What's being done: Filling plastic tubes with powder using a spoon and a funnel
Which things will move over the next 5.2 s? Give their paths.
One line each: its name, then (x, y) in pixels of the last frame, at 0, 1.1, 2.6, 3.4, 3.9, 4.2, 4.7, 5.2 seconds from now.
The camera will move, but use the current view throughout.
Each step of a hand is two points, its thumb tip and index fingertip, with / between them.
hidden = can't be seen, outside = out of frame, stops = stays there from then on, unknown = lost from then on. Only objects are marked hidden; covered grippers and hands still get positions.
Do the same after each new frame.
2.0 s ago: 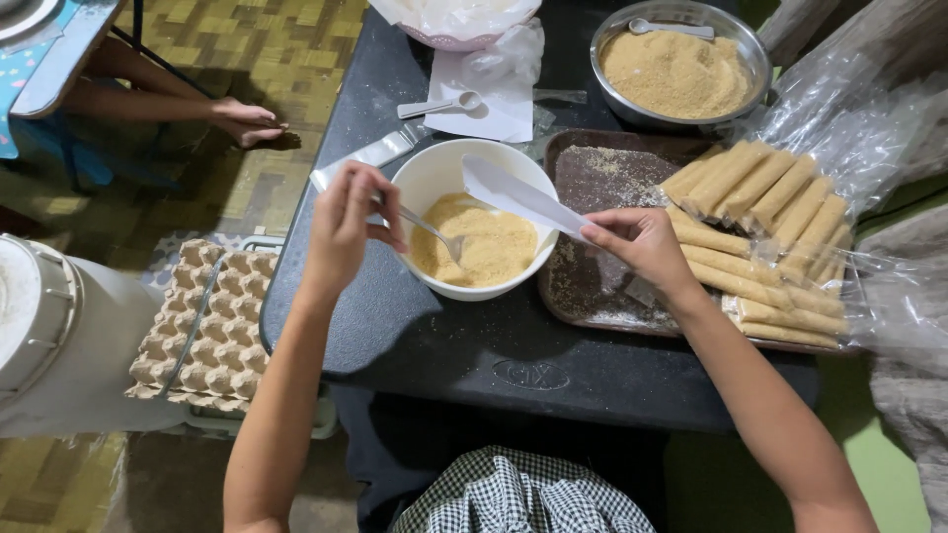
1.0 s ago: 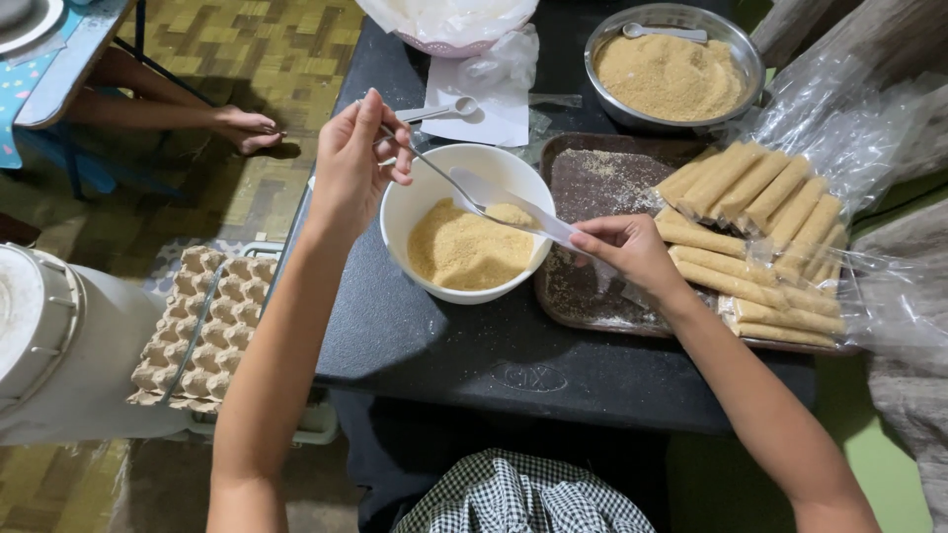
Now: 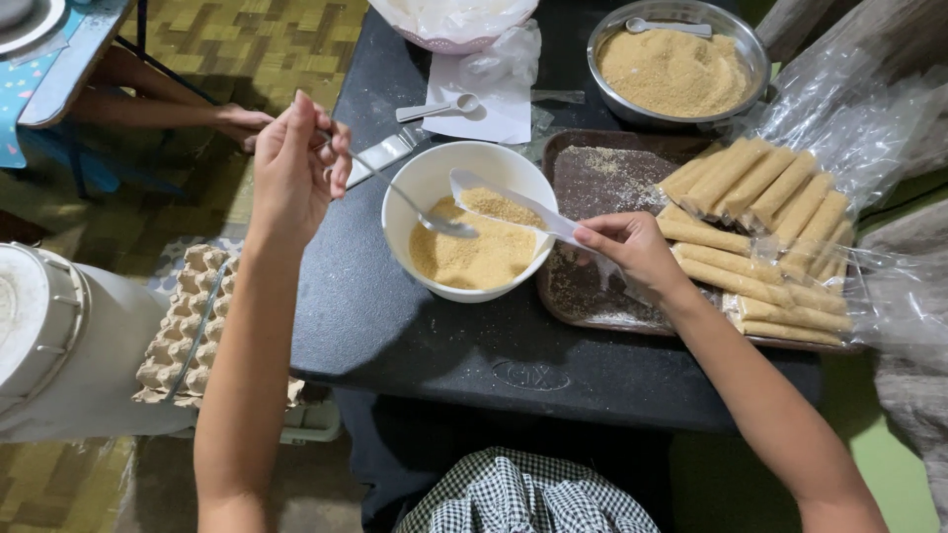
metal spoon: (403, 195) (447, 229) stops
white paper funnel: (514, 204) (515, 202) (564, 207) (581, 186) (587, 187) (593, 183) (646, 96) (657, 68)
clear plastic tube: (609, 274) (613, 277) (625, 279) (633, 287) (634, 286) (633, 283) (654, 238) (658, 233)
left hand: (304, 99)/(331, 127) (478, 234)/(479, 137) (559, 222)/(569, 198) (570, 201)/(591, 168) (577, 209)/(599, 173) (575, 198)/(591, 174) (641, 117)/(667, 57) unknown
right hand: (575, 237)/(569, 229) (574, 235)/(571, 229) (584, 234)/(581, 217) (594, 230)/(586, 222) (598, 228)/(592, 220) (608, 223)/(587, 223) (658, 166)/(630, 163) (686, 133)/(646, 148)

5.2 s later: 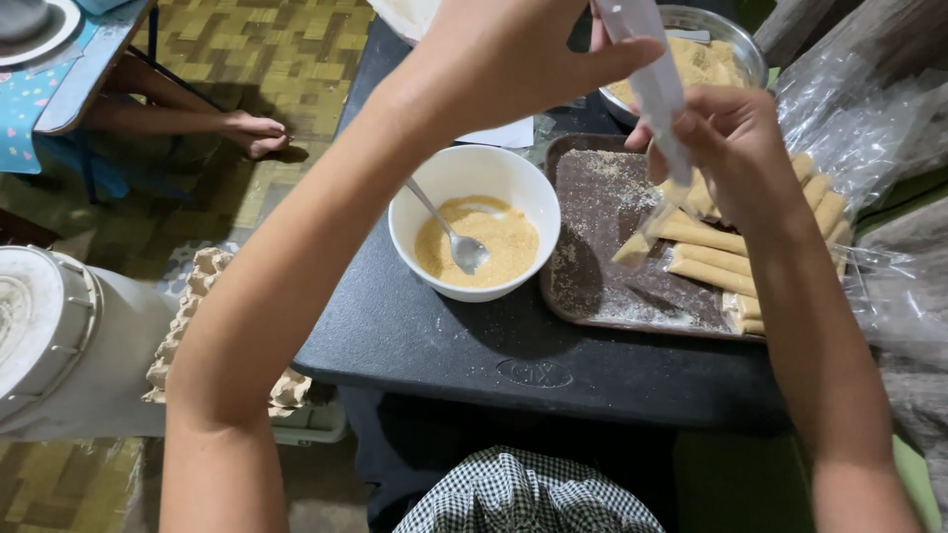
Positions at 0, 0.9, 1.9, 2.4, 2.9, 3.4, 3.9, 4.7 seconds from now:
metal spoon: (432, 212) (432, 212) (450, 208) (408, 198) (432, 167) (438, 164) (404, 155) (397, 184)
white paper funnel: (649, 67) (510, 187) (510, 191) (508, 192) (519, 209) (513, 204) (507, 202) (533, 159)
clear plastic tube: (652, 225) (595, 267) (591, 264) stops
right hand: (675, 128)/(640, 144) (562, 218)/(552, 213) (561, 216)/(555, 207) (560, 219)/(552, 209) (557, 226)/(547, 221) (558, 224)/(549, 233) (558, 223)/(552, 235) (580, 197)/(572, 206)

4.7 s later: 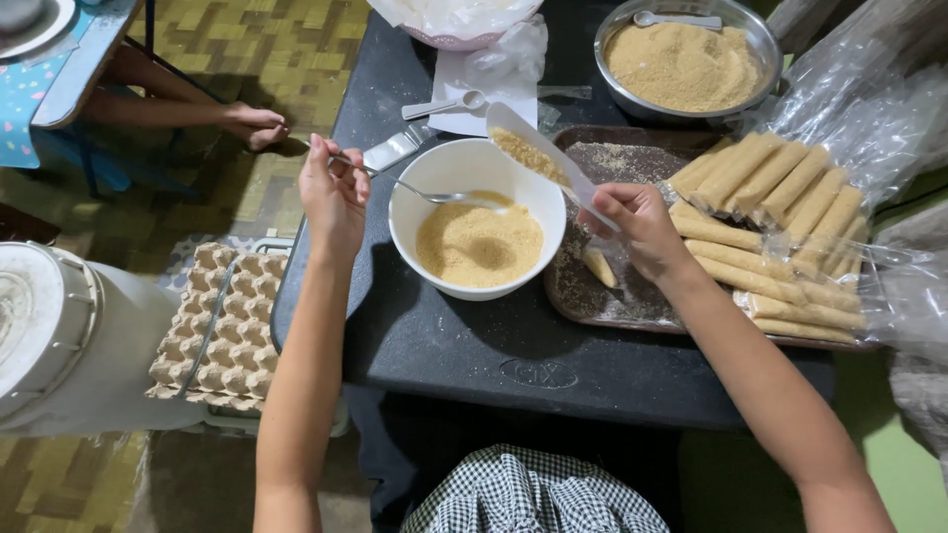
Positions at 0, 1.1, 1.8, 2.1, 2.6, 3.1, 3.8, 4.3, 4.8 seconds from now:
metal spoon: (401, 184) (400, 199) (401, 199) (402, 199) (400, 198) (398, 199) (408, 216) stops
white paper funnel: (542, 157) (555, 146) (557, 144) (562, 143) (616, 118) (780, 68) (526, 177) (507, 200) (501, 211)
clear plastic tube: (600, 259) (601, 260) (601, 259) (602, 258) (600, 251) (654, 232) (636, 267) (609, 272) (605, 274)
left hand: (309, 139)/(335, 150) (321, 150)/(349, 160) (323, 152)/(350, 161) (324, 152)/(351, 161) (320, 152)/(349, 161) (323, 153)/(349, 166) (353, 175)/(384, 188) (345, 159)/(376, 171) (314, 163)/(343, 171)
right hand: (591, 197)/(583, 206) (602, 198)/(586, 203) (598, 196)/(584, 201) (595, 196)/(584, 197) (617, 188)/(610, 180) (721, 121)/(723, 125) (593, 203)/(583, 200) (564, 222)/(554, 216) (563, 228)/(550, 227)

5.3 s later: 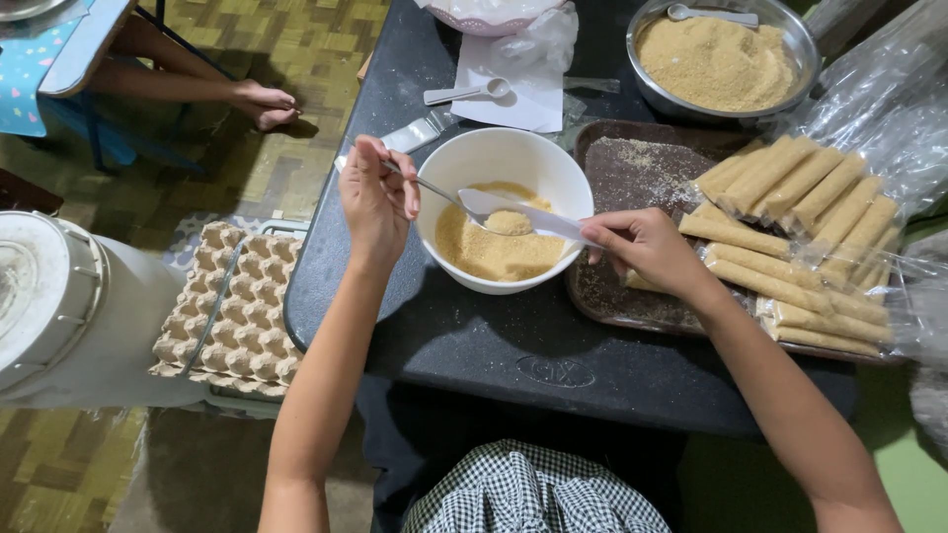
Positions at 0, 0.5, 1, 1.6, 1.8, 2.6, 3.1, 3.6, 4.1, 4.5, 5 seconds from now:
metal spoon: (441, 192) (442, 193) (440, 188) (416, 185) (406, 184) (412, 185) (416, 186) stops
white paper funnel: (527, 216) (528, 207) (530, 204) (537, 194) (549, 179) (562, 153) (577, 142) (572, 148) (582, 146) (642, 115) (780, 77)
clear plastic tube: (634, 275) (631, 277) (633, 277) (633, 279) (634, 279) (635, 277) (633, 273) (631, 271) (630, 266) (640, 256) (696, 240)
left hand: (354, 145)/(381, 155) (347, 142)/(378, 155) (347, 139)/(379, 153) (311, 145)/(344, 154) (307, 146)/(338, 154) (313, 145)/(343, 156) (318, 145)/(347, 155) (322, 146)/(349, 154) (323, 145)/(353, 156) stops
right hand: (587, 232)/(571, 233) (588, 226)/(571, 229) (588, 224)/(571, 226) (591, 215)/(574, 232) (601, 208)/(584, 227) (617, 194)/(591, 211) (624, 185)/(597, 202) (626, 188)/(598, 210) (612, 197)/(596, 206) (651, 177)/(615, 174) (738, 136)/(715, 142)

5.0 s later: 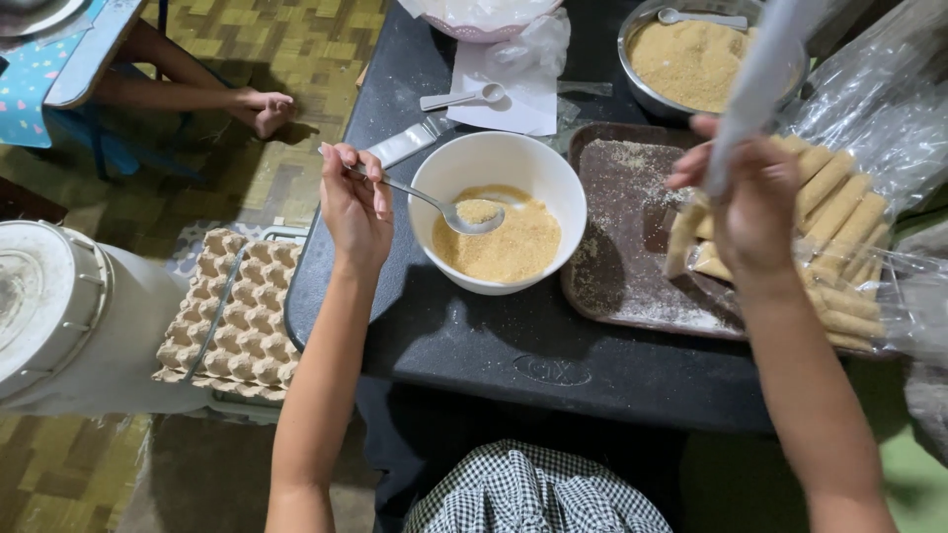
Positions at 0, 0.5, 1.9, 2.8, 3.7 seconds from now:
metal spoon: (416, 194) (413, 201) (444, 199) (391, 181) (409, 182)
white paper funnel: (760, 77) (626, 109) (521, 229) (586, 135) (850, 78)
clear plastic tube: (684, 237) (674, 253) (630, 281) (637, 255) (663, 226)
left hand: (324, 149)/(354, 164) (324, 151)/(354, 167) (353, 149)/(382, 162) (302, 151)/(328, 157) (313, 150)/(343, 165)
right hand: (722, 134)/(700, 141) (687, 155)/(657, 185) (573, 251)/(559, 252) (608, 200)/(596, 204) (807, 124)/(773, 114)

